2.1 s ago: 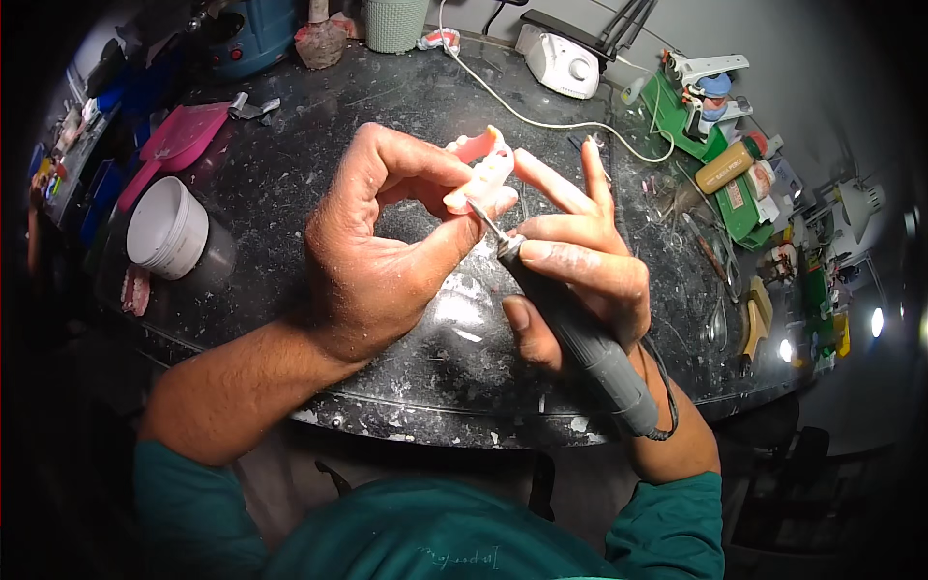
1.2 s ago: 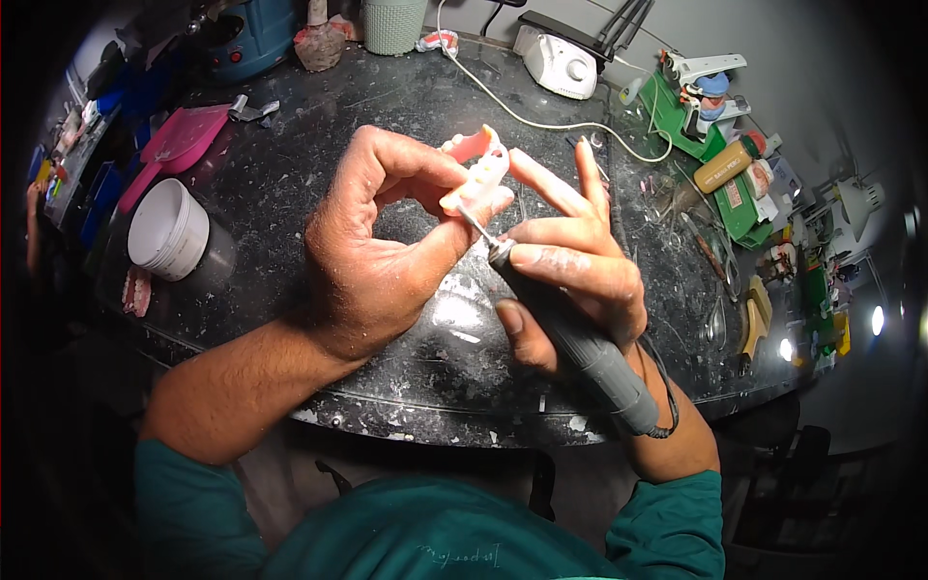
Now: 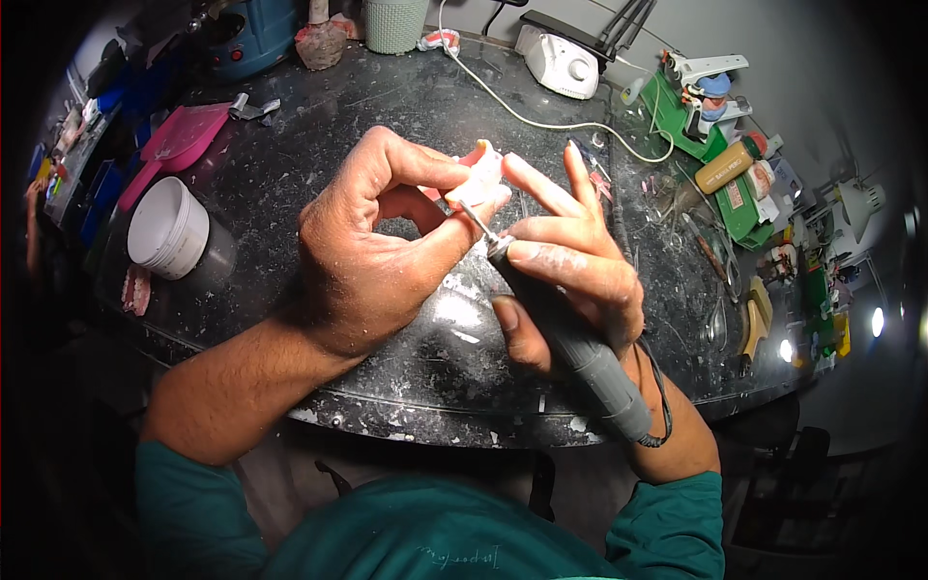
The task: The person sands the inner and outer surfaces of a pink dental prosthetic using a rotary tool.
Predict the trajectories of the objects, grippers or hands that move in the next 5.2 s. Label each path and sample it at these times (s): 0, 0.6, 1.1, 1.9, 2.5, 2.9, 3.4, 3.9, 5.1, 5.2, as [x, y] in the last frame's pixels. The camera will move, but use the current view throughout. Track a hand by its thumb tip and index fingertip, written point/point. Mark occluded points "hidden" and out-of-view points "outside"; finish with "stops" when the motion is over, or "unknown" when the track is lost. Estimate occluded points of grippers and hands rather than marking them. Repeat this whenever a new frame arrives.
pink dental prosthetic: [480, 175] [477, 175] [477, 175] [480, 172] [486, 164] [490, 168] [490, 168] [477, 157] [521, 161] [514, 163]
gray handheld rotary tool: [573, 336] [567, 339] [567, 340] [576, 338] [600, 328] [590, 324] [588, 328] [612, 311] [629, 309] [627, 314]
left hand: [478, 209]/[456, 174] [480, 209]/[454, 175] [480, 206]/[453, 173] [481, 208]/[455, 178] [484, 201]/[452, 146] [474, 202]/[458, 152] [475, 203]/[460, 157] [476, 183]/[449, 137] [489, 189]/[501, 150] [475, 192]/[495, 149]
right hand: [486, 289]/[521, 246] [484, 291]/[507, 257] [478, 296]/[507, 256] [487, 291]/[516, 251] [512, 285]/[565, 239] [508, 285]/[555, 238] [506, 297]/[556, 240] [519, 279]/[577, 220] [553, 247]/[604, 207] [548, 258]/[604, 217]

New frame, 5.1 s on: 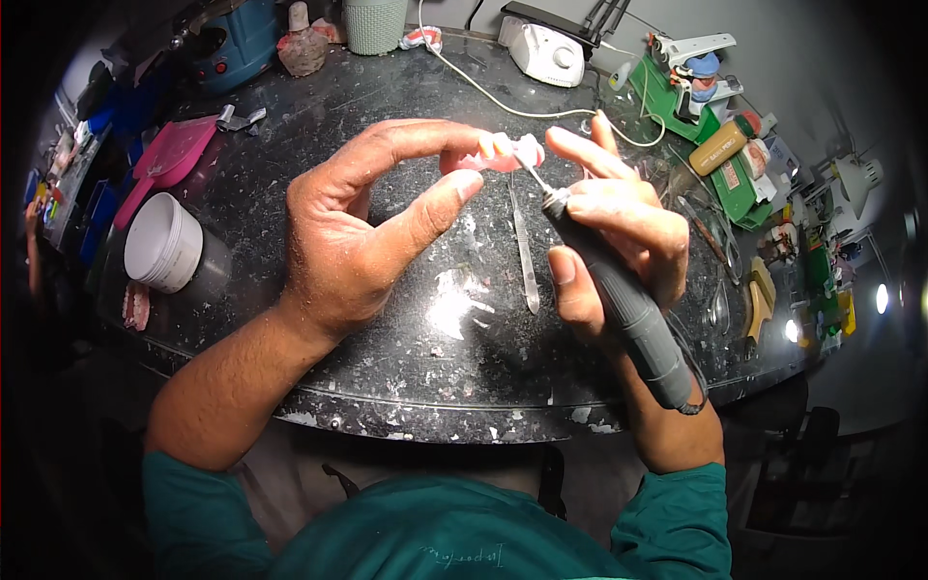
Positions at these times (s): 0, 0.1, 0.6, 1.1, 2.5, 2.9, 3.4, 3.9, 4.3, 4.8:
right hand: [540, 238]/[587, 192] [535, 248]/[587, 203] [525, 268]/[575, 206] [541, 263]/[588, 198] [530, 275]/[578, 206] [536, 283]/[587, 205] [539, 257]/[579, 195] [538, 283]/[569, 205] [537, 280]/[570, 203] [534, 264]/[571, 196]

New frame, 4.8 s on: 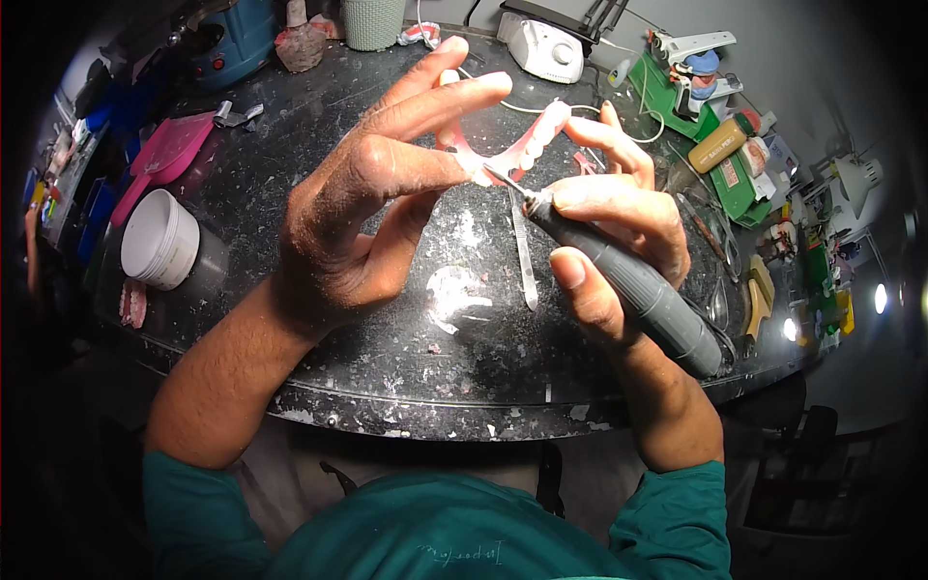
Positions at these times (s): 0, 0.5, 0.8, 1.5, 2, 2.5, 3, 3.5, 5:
pink dental prosthetic: [508, 157] [509, 160] [509, 161] [510, 164] [512, 162] [519, 182] [516, 205] [502, 149] [509, 160]
gray handheld rotary tool: [628, 278] [642, 264] [641, 265] [644, 261] [645, 260] [621, 298] [635, 278] [658, 285] [670, 278]
left hand: [451, 184]/[466, 163] [452, 181]/[466, 163] [451, 183]/[468, 166] [451, 180]/[467, 165] [453, 183]/[471, 166] [463, 195]/[478, 174] [467, 204]/[497, 191] [447, 157]/[453, 114] [443, 178]/[446, 121]
right hand: [532, 259]/[569, 190] [565, 261]/[581, 183] [562, 253]/[571, 188] [565, 256]/[570, 188] [572, 252]/[575, 184] [505, 233]/[571, 216] [530, 205]/[570, 191] [575, 247]/[601, 167] [612, 203]/[672, 148]

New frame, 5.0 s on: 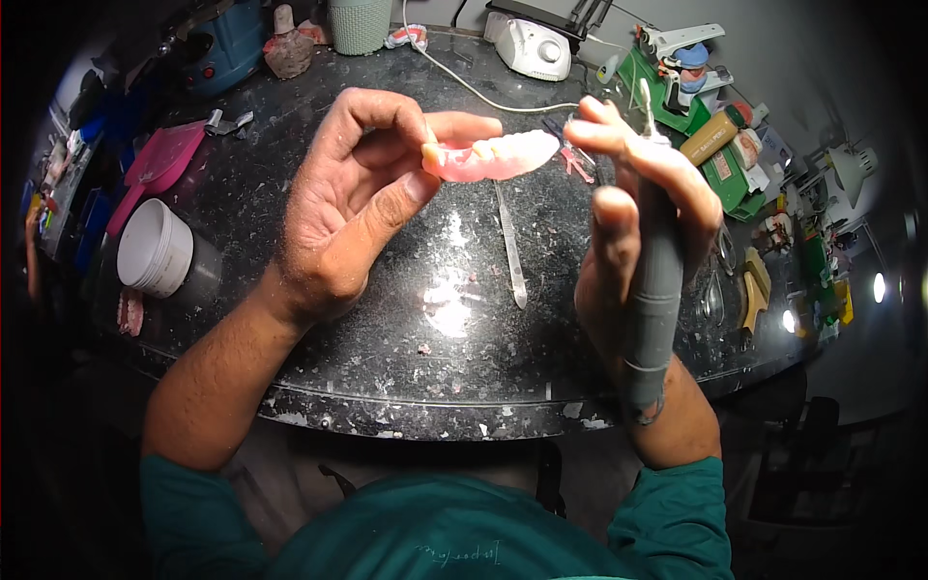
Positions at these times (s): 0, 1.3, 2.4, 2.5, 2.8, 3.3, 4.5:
gray handheld rotary tool: [655, 273] [601, 302] [602, 299] [603, 299] [596, 303] stops
left hand: [425, 179]/[426, 122] [442, 189]/[449, 140] [446, 194]/[452, 152] [446, 195]/[452, 153] [447, 199]/[451, 154] [448, 203]/[451, 154] [439, 194]/[450, 150]
right hand: [594, 198]/[654, 139] [509, 260]/[566, 194] [507, 265]/[563, 195] [507, 264]/[563, 194] [504, 270]/[560, 198] [497, 276]/[553, 204] [495, 275]/[543, 207]

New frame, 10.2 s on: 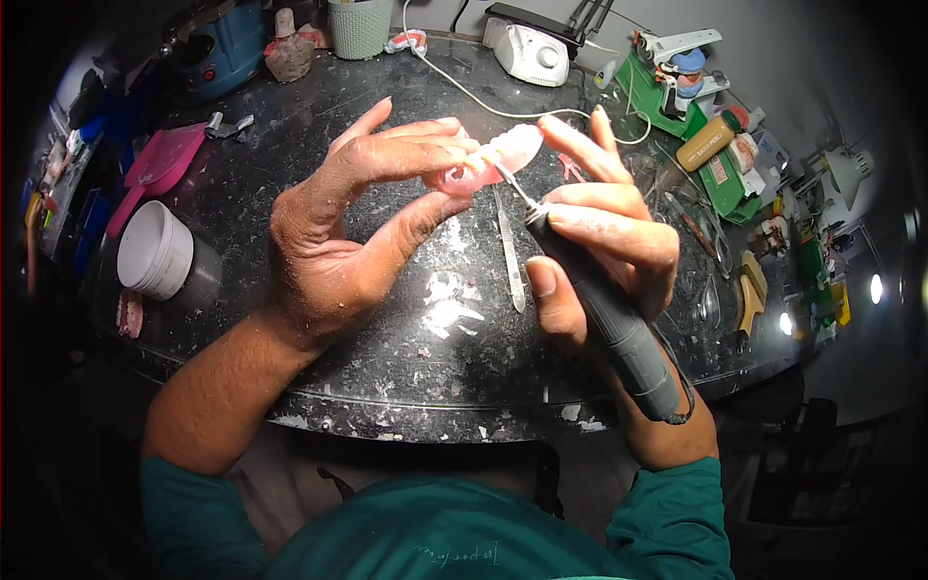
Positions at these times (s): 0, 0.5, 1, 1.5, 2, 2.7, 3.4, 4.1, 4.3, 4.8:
right hand: [513, 273]/[567, 208] [517, 263]/[572, 201] [520, 264]/[574, 204] [517, 271]/[568, 209] [512, 272]/[564, 211] [507, 272]/[560, 209] [505, 284]/[561, 214] [499, 285]/[552, 216] [514, 283]/[568, 214] [522, 263]/[573, 203]

